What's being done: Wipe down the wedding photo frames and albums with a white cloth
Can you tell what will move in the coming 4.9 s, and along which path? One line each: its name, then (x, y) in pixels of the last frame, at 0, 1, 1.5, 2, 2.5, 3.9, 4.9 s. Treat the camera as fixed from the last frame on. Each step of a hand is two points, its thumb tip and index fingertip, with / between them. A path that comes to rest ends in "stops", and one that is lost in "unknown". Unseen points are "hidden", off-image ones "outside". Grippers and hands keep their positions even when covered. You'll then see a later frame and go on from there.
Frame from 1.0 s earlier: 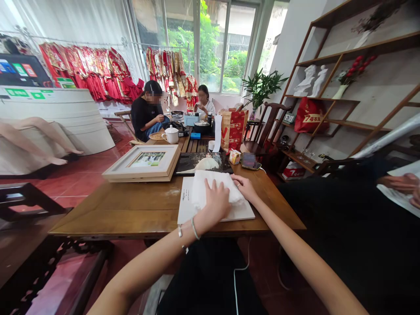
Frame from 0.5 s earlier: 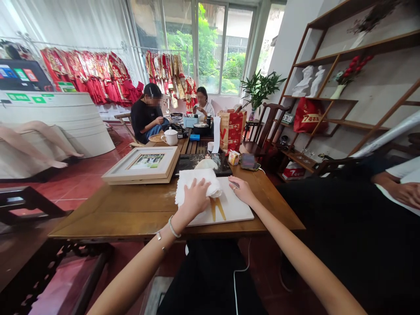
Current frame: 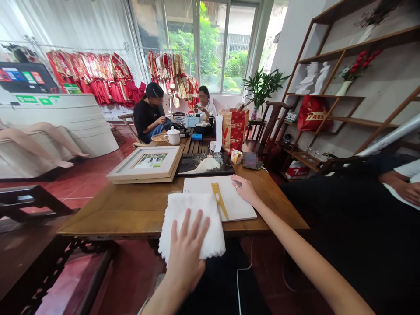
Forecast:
white folded cloth: (192, 225) (194, 198) (193, 201) (208, 180) (216, 212) (229, 208) (227, 207)
left hand: (190, 257)/(209, 218) (195, 219)/(208, 196) (193, 222)/(208, 200) (219, 192)/(221, 178) (223, 238)/(234, 209) (243, 231)/(248, 212) (242, 232)/(249, 211)

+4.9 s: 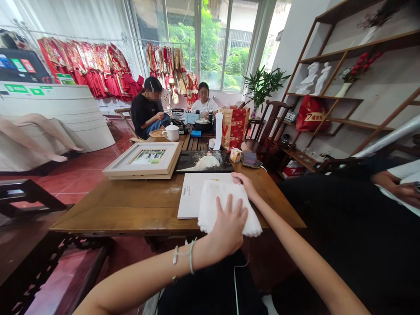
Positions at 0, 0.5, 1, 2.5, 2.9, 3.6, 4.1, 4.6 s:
white folded cloth: (227, 206) (215, 178) (200, 178) (195, 194) (194, 198) (220, 187) (220, 197) (221, 186)
left hand: (242, 230)/(249, 209) (225, 191)/(230, 179) (206, 190)/(215, 177) (205, 204)/(209, 192) (204, 203)/(207, 192) (235, 200)/(238, 185) (239, 211)/(239, 194) (237, 199)/(238, 184)

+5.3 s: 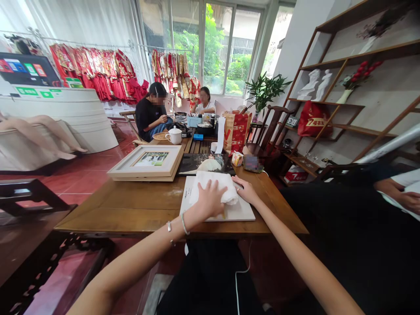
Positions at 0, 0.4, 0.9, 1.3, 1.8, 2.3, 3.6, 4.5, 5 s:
white folded cloth: (214, 188) (217, 187) (208, 205) (198, 182) (178, 212) (136, 204) (136, 207) stops
white album with couple portrait and gold design: (217, 198) (217, 198) (217, 198) (217, 198) (217, 198) (217, 198) (219, 194) (267, 186) (321, 202)
left hand: (223, 206)/(227, 189) (229, 205)/(238, 191) (210, 228)/(229, 208) (207, 194)/(214, 181) (169, 241)/(197, 214) (152, 222)/(161, 198) (201, 198)/(192, 187) (205, 180)/(205, 175) (197, 164)/(199, 167)
right hand: (234, 187)/(230, 178) (236, 184)/(230, 177) (234, 185)/(229, 179) (234, 185)/(230, 178) (234, 185)/(229, 179) (234, 184)/(229, 179) (239, 189)/(237, 174) (270, 205)/(274, 204) (321, 228)/(335, 227)

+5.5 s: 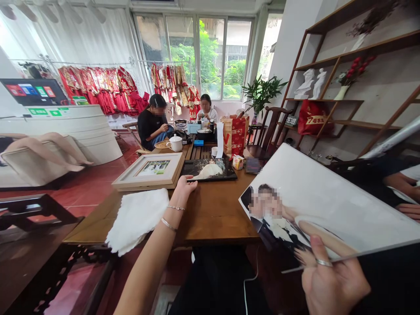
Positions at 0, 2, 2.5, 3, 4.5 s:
white album with couple portrait and gold design: (315, 210) (323, 217) hidden hidden (215, 172)
dark album with bride in white gown: (208, 169) (215, 188) (223, 209) (222, 208) (224, 213)
left hand: (185, 170)/(188, 171) (235, 200)/(236, 193) (247, 226)/(257, 221) (245, 233)/(250, 214) (198, 164)/(197, 167)
right hand: (312, 234)/(321, 231) (338, 243)/(354, 237) unknown

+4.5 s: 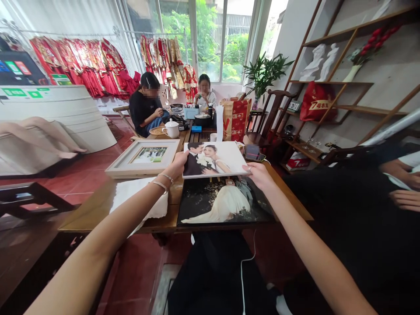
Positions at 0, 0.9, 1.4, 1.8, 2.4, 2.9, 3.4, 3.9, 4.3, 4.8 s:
white folded cloth: (138, 200) (138, 200) (138, 200) (138, 200) (138, 200) (138, 200) (140, 197) (203, 199) (190, 193) (191, 192)
dark album with bride in white gown: (223, 200) (223, 200) (223, 200) (223, 200) (224, 197) (215, 191) stops
left hand: (196, 151)/(195, 154) (204, 158)/(194, 155) (204, 158)/(191, 154) (208, 159)/(199, 155) (215, 225)/(212, 196) (199, 211)/(201, 193) (142, 210)/(149, 195) (199, 218)/(215, 198) (177, 216)/(198, 192) (179, 214)/(195, 191)
right hand: (242, 166)/(243, 165) (230, 163)/(236, 166) (230, 164)/(234, 168) (230, 163)/(234, 162) (257, 218)/(255, 194) (249, 208)/(246, 188) (264, 192)/(257, 187) (220, 191)/(233, 173) (251, 182)/(252, 175) (242, 179)/(244, 169)

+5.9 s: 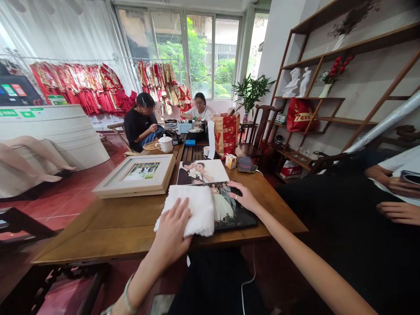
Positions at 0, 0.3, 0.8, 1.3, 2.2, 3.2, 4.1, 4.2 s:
white folded cloth: (187, 209) (185, 220) (187, 187) (185, 222) (190, 230) (218, 227) (225, 197) (227, 205)
left hand: (184, 234)/(192, 220) (184, 243)/(192, 216) (195, 197)/(195, 182) (185, 246)/(198, 215) (187, 262)/(202, 221) (227, 260)/(229, 219) (236, 215)/(232, 191) (240, 229)/(236, 200)
right hand: (229, 193)/(226, 185) (229, 193)/(225, 187) (230, 191)/(225, 183) (231, 190)/(225, 183) (232, 191)/(225, 183) (232, 190)/(225, 183) (236, 185)/(231, 177) (237, 184)/(231, 177)

